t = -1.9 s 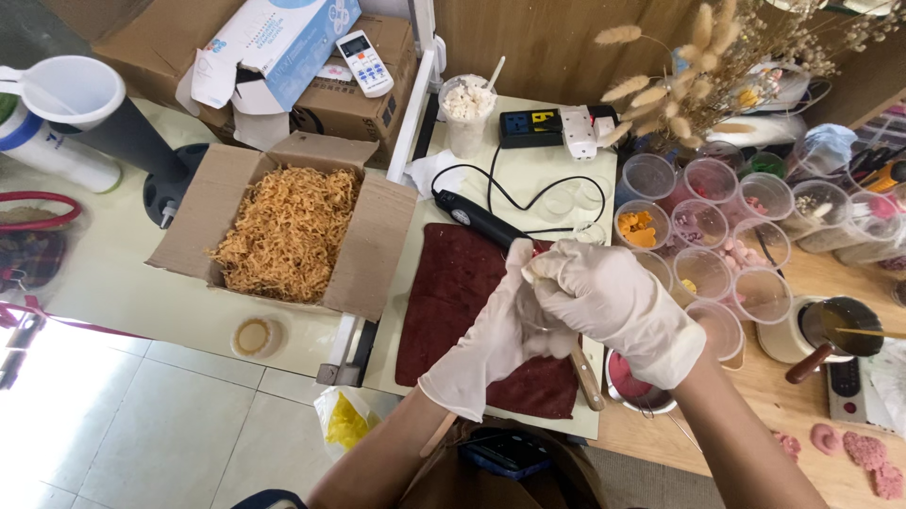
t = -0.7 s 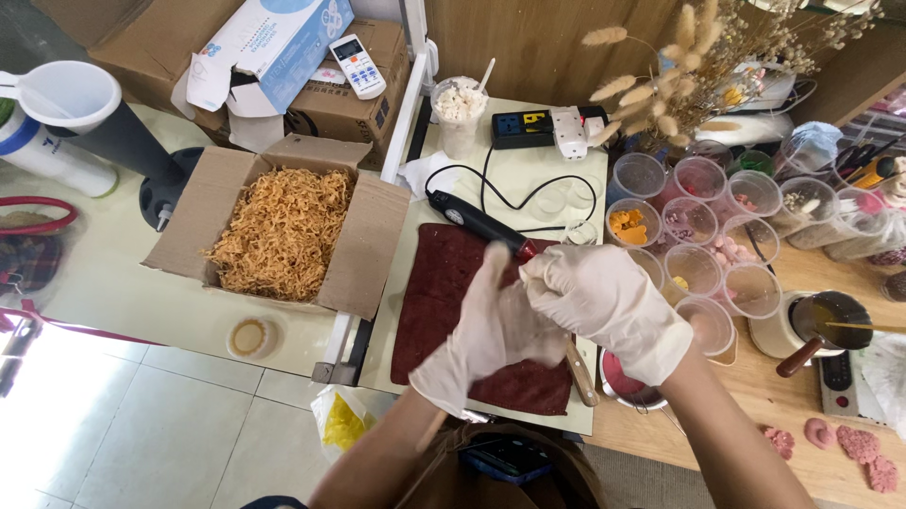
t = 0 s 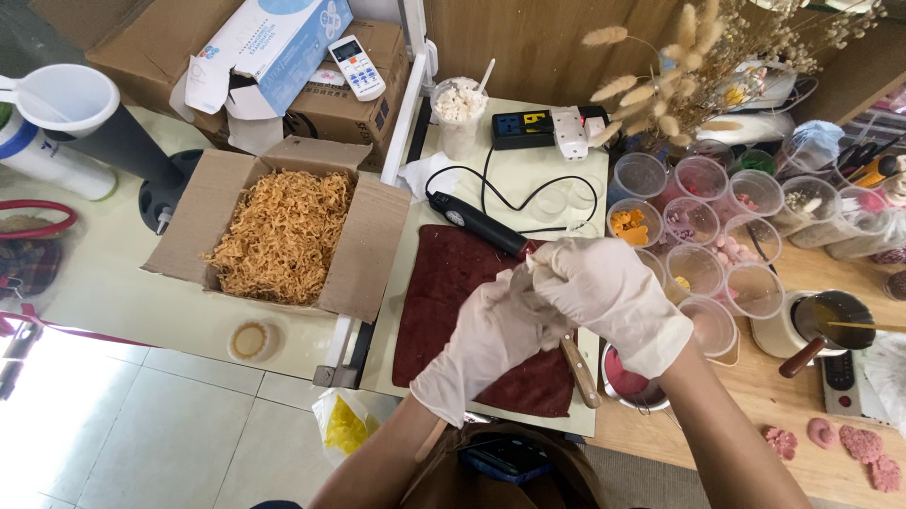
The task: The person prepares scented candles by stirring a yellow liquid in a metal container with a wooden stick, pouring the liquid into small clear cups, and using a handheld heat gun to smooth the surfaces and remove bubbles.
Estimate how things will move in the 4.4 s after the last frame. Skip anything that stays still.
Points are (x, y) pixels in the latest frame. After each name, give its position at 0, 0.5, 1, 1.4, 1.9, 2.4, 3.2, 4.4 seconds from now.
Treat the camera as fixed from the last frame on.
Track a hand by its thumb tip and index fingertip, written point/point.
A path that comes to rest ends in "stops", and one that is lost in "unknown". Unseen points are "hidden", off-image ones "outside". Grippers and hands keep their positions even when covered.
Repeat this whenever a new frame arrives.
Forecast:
small clear glass cup: (537, 297) (535, 293) (534, 291) (532, 288) (541, 277) (547, 268) (535, 280) (529, 290)
crumpled white tissue: (538, 271) (537, 263) (535, 262) (539, 266) (559, 247) (571, 241) (552, 257) (520, 277)
left hand: (504, 273)/(560, 261) (499, 259)/(533, 229) (505, 254)/(555, 256) (493, 238)/(572, 276) (508, 274)/(542, 255) (563, 304)/(529, 257) (561, 315)/(520, 232) (538, 302)/(512, 257)
right hand: (537, 267)/(539, 268) (534, 264)/(546, 262) (534, 258)/(540, 255) (537, 262)/(543, 258) (547, 253)/(564, 257) (567, 249)/(577, 254) (599, 289)/(564, 253) (496, 310)/(538, 265)

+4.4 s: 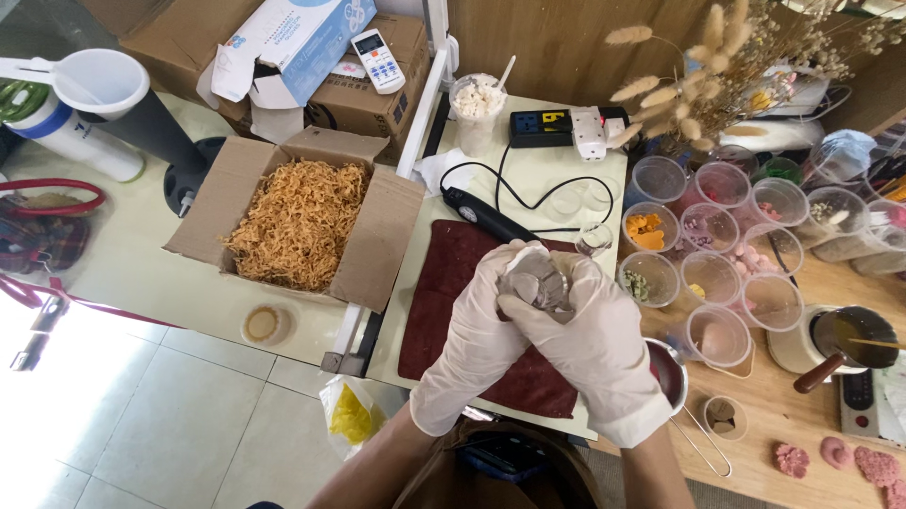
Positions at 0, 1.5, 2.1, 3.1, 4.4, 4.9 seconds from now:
small clear glass cup: (539, 286) (526, 296) (529, 306) (523, 290) (521, 296) (521, 299)
crumpled white tissue: (531, 271) (525, 293) (525, 303) hidden (430, 302) (458, 310)
left hand: (549, 298)/(524, 251) (508, 251)/(553, 264) (515, 276)/(546, 287) (496, 261)/(534, 267) (381, 277)/(435, 278) (451, 313)/(461, 301)
right hand: (505, 304)/(550, 261) (501, 328)/(519, 285) (509, 329)/(517, 268) (492, 274)/(539, 259) (496, 298)/(527, 260) (449, 331)/(443, 327)

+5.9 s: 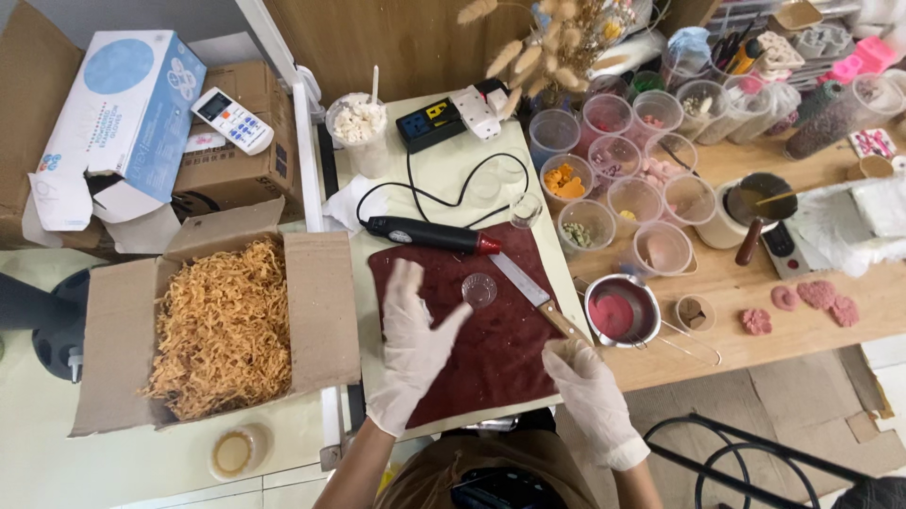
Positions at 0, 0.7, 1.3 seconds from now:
small clear glass cup: (478, 290) (454, 267) (447, 156)
crumpled white tissue: (416, 331) (398, 321) (398, 321)
small clear glass cup: (525, 209) (526, 223) (562, 140)
left hand: (467, 312)/(409, 258) (473, 280)/(443, 251) (460, 165)/(442, 129)
right hand: (546, 352)/(545, 351) (516, 247)/(538, 215) (539, 166)/(559, 135)

